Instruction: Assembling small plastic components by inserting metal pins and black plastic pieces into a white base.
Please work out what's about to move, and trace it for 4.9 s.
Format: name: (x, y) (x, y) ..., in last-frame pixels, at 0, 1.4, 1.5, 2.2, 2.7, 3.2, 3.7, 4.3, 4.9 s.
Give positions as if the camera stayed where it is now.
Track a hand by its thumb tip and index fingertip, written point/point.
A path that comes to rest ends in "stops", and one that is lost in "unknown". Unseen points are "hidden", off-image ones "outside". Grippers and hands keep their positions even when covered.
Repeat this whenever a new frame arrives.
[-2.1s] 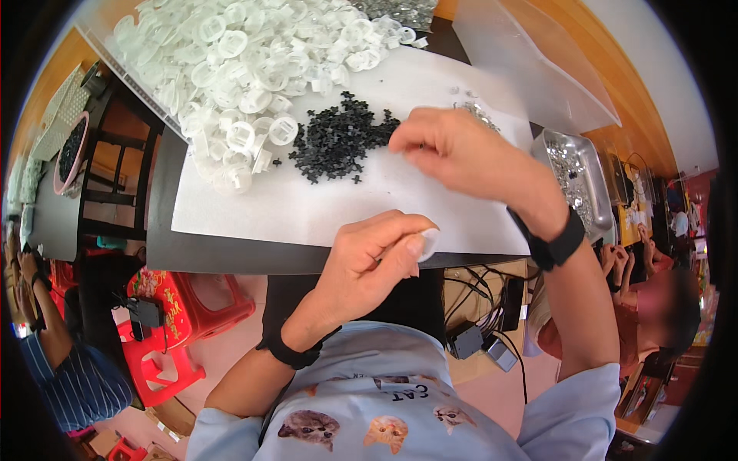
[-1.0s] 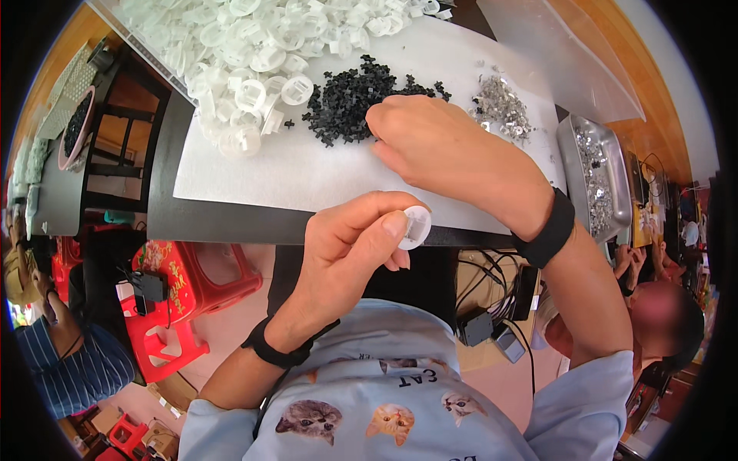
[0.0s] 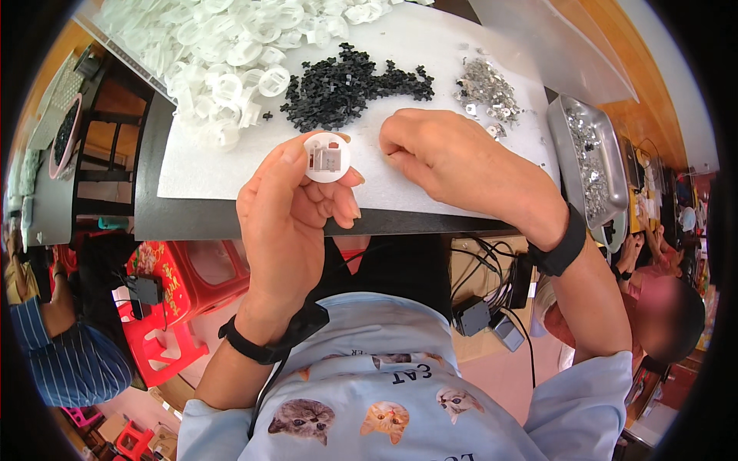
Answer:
white round plastic base: (326, 158) (391, 170) (392, 170) (407, 174) (415, 166) (407, 160) (400, 156) (399, 148) (405, 148)
small black plastic piece: hidden hidden hidden hidden (408, 159) (402, 156) (394, 154) (391, 145) (396, 150)
left hand: (284, 147)/(337, 138) (363, 124)/(386, 182) (364, 123)/(383, 187) (383, 121)/(407, 179) (398, 138)/(422, 148) (397, 157)/(416, 146) (387, 157)/(406, 145) (388, 159)/(397, 134) (386, 159)/(396, 128)
right hand: (401, 156)/(405, 151) (403, 151)/(413, 149) (399, 156)/(410, 151) (401, 154)/(425, 159) (423, 156)/(439, 173) (418, 159)/(435, 171) (410, 159)/(423, 170) (409, 161)/(425, 155) (408, 161)/(429, 162)

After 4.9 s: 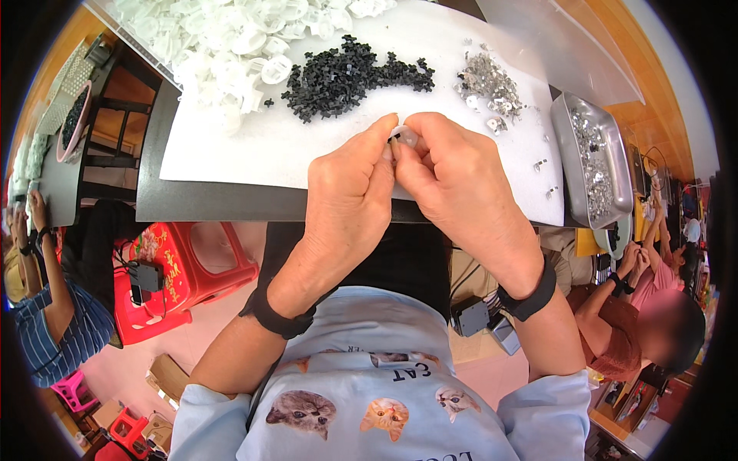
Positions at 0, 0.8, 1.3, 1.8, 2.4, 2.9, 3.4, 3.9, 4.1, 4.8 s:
white round plastic base: (402, 137) (402, 134) (399, 139) (398, 142) (403, 138) (396, 140) (392, 140) (394, 147) (389, 148) (389, 152)
left hand: (383, 148)/(394, 118) (380, 146)/(397, 122) (389, 138)/(407, 126) (385, 145)/(400, 128) (397, 149)/(404, 114) (402, 159)/(403, 126) (401, 161)/(403, 124) (406, 165)/(414, 132) (401, 163)/(413, 136) (400, 169)/(410, 145)
right hand: (404, 149)/(426, 151) (407, 144)/(423, 146) (407, 135)/(413, 149) (404, 143)/(412, 154) (417, 127)/(424, 131) (418, 135)/(418, 134) (412, 141)/(420, 143) (412, 147)/(412, 145) (409, 150)/(412, 152) (410, 157)/(416, 159)

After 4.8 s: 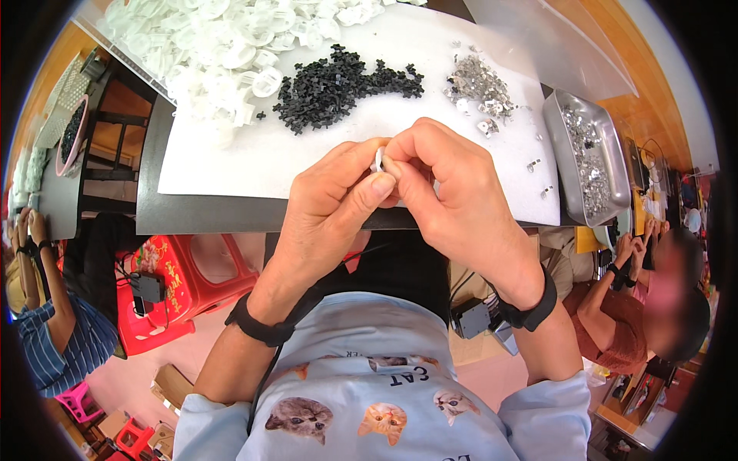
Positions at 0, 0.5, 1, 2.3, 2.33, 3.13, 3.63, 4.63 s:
white round plastic base: (378, 160) (401, 179) outside hidden hidden hidden hidden hidden
white round plastic base: hidden hidden hidden hidden hidden (357, 124) (360, 138) (397, 137)
left hand: (389, 176)/(400, 152) (400, 185)/(387, 118) (386, 165)/(390, 130) (390, 179)/(398, 159) (390, 178)/(398, 158) (336, 115)/(365, 107) (342, 135)/(366, 114) (374, 135)/(391, 116)
right hand: (400, 164)/(406, 166) (420, 200)/(400, 144) outside (344, 48)/(327, 35) (346, 46)/(329, 33) (391, 158)/(367, 115) (443, 142)/(437, 112) (405, 181)/(423, 169)

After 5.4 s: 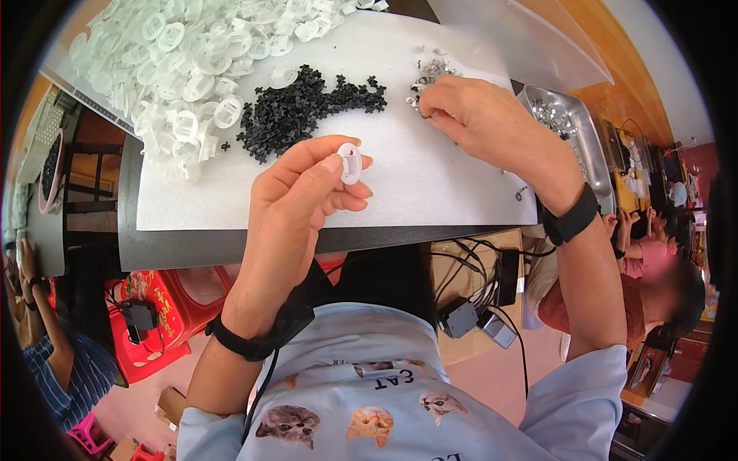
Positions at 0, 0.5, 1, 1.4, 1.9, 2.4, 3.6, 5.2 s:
small metal pin piece: hidden hidden (404, 133) (404, 134) (365, 163) (343, 176) (340, 165) hidden
right hand: (442, 113)/(443, 113) (434, 107)/(434, 109) (439, 121)/(426, 118) (426, 133)/(415, 130) (384, 163)/(399, 166) (364, 172)/(369, 175) (363, 189)/(349, 169) (360, 184)/(367, 186)

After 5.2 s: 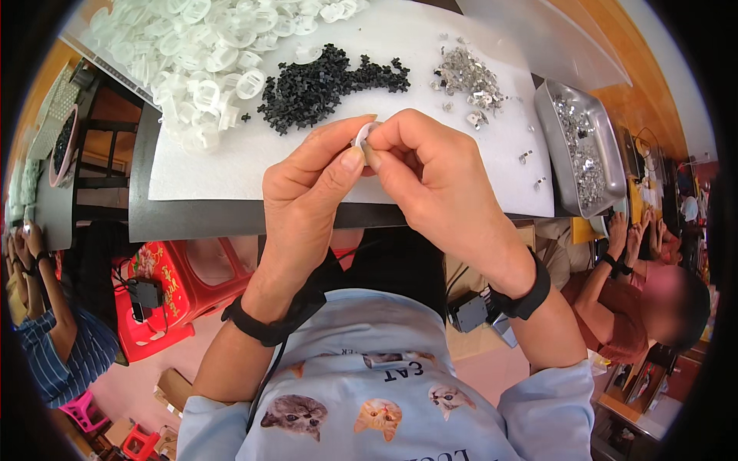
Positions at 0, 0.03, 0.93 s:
right hand: (383, 153)/(390, 156) (383, 153)/(390, 156) (393, 165)/(374, 140)

